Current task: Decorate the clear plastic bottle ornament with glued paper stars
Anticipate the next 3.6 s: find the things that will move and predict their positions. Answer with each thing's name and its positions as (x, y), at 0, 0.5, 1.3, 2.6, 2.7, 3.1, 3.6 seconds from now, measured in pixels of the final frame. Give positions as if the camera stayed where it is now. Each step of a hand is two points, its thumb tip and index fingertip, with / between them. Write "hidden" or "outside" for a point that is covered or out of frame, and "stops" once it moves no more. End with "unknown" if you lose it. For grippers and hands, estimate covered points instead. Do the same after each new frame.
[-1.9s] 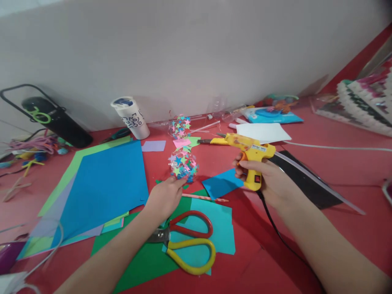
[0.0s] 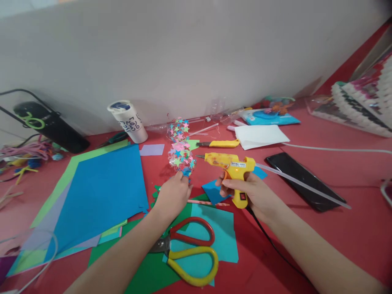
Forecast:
yellow hot glue gun: (236, 170) (238, 170) (213, 163) (234, 153) stops
clear plastic ornament with paper stars: (181, 158) (181, 158) (181, 158) (178, 172) (178, 174) (174, 140) (173, 138)
small blue paper star: hidden (201, 193) (197, 188) (216, 171) stops
left hand: (188, 184)/(187, 185) (195, 190)/(197, 197) (192, 189)/(195, 194) unknown
right hand: (222, 180)/(223, 178) (220, 180)/(222, 178) (199, 184)/(198, 177) (218, 169)/(220, 163) stops

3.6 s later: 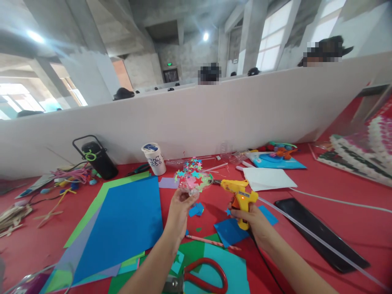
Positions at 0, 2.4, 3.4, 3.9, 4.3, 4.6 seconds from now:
clear plastic ornament with paper stars: (193, 180) hidden hidden (190, 208) (192, 204) (193, 201)

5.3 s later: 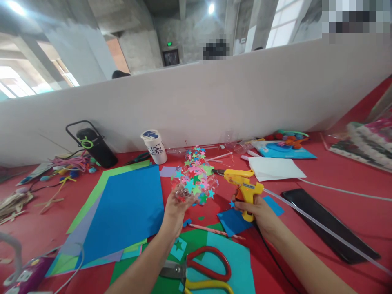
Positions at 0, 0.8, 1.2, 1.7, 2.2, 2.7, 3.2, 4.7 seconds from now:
yellow hot glue gun: (247, 188) (241, 182) (228, 177) (228, 178) (237, 178) (239, 200) (234, 207) (250, 207)
clear plastic ornament with paper stars: (195, 184) (199, 193) stops
small blue paper star: (232, 204) (229, 198) (215, 193) (215, 192) (224, 193) (221, 219) (216, 226) (207, 241)
right hand: (234, 202)/(235, 194) (229, 196)/(230, 187) (217, 193)/(218, 186) (217, 192)/(218, 186) (225, 192)/(226, 185) (224, 217)/(223, 212) (222, 226)/(220, 227) (244, 208)/(262, 228)

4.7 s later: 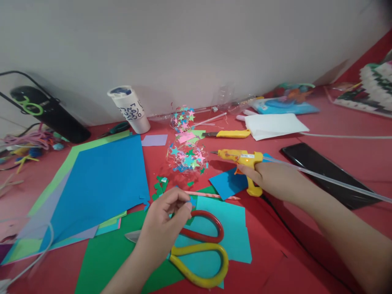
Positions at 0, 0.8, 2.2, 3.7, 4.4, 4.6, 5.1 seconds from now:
clear plastic ornament with paper stars: (187, 158) (186, 157) (186, 159) (192, 132) (200, 128) (201, 132) (201, 133)
small blue paper star: (193, 204) hidden (184, 192) hidden (184, 154) (189, 156) (188, 156)
left hand: (190, 203)/(189, 211) (190, 205)/(195, 206) (183, 191)/(182, 198) (170, 158)/(171, 156) (181, 159)/(184, 154) (186, 160)/(188, 156) (185, 162)/(188, 159)
right hand: (238, 167)/(257, 186) (202, 170)/(199, 170) (200, 174)/(196, 168) (232, 130)/(227, 119) (235, 132)/(220, 122) (234, 133)/(218, 120) (224, 147)/(216, 149)

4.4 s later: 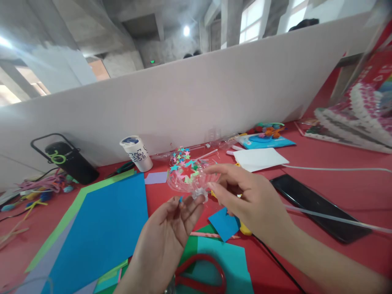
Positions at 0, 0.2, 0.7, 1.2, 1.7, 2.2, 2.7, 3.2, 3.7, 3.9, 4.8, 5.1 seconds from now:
clear plastic ornament with paper stars: (192, 176) (194, 179) (193, 180) (192, 180) (189, 182) (188, 183) (188, 181) (189, 180) (191, 184) (186, 181) (186, 185) (185, 178)
small blue paper star: (181, 199) (184, 200) (184, 201) (183, 203) (183, 204) (184, 203) (184, 202) (182, 200) (188, 206) (180, 200) (175, 199) (176, 198)
left hand: (179, 203)/(180, 201) (183, 204)/(183, 202) (182, 206)/(183, 204) (188, 203)/(190, 199) (181, 206)/(178, 201) (182, 206)/(180, 205) (181, 205)/(179, 203) (180, 203)/(180, 201) (187, 207)/(186, 205) (178, 203)/(178, 201) (173, 200)/(167, 201) (175, 197)/(176, 195)
right hand: (213, 184)/(203, 177) (213, 185)/(201, 175) (208, 195)/(203, 196) (207, 197)/(204, 200) (206, 202)/(204, 207) (205, 201)/(203, 207) (205, 199)/(202, 202) (206, 201)/(203, 203) (208, 199)/(206, 204) (206, 200)/(205, 200) (219, 176)/(216, 181) (206, 201)/(200, 192)

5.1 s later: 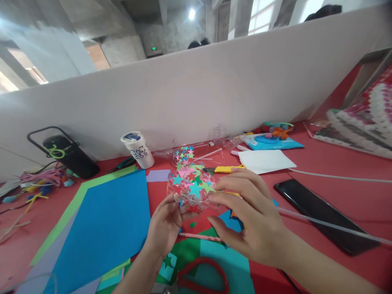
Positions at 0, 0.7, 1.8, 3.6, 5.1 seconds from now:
yellow hot glue gun: (235, 204) (235, 204) (235, 204) (245, 197) (251, 292)
clear plastic ornament with paper stars: (193, 185) (194, 184) (191, 198) (195, 219) (195, 219)
small blue paper star: (181, 203) (183, 201) (170, 207) (217, 289) (184, 255)
left hand: (180, 201)/(181, 200) (182, 201)/(184, 199) (171, 207)/(171, 207) (209, 289)/outside (187, 259)/(187, 263)
right hand: (215, 212)/(211, 204) (212, 204)/(205, 192) (198, 192)/(200, 182) (246, 209)/(246, 205) outside/(224, 286)

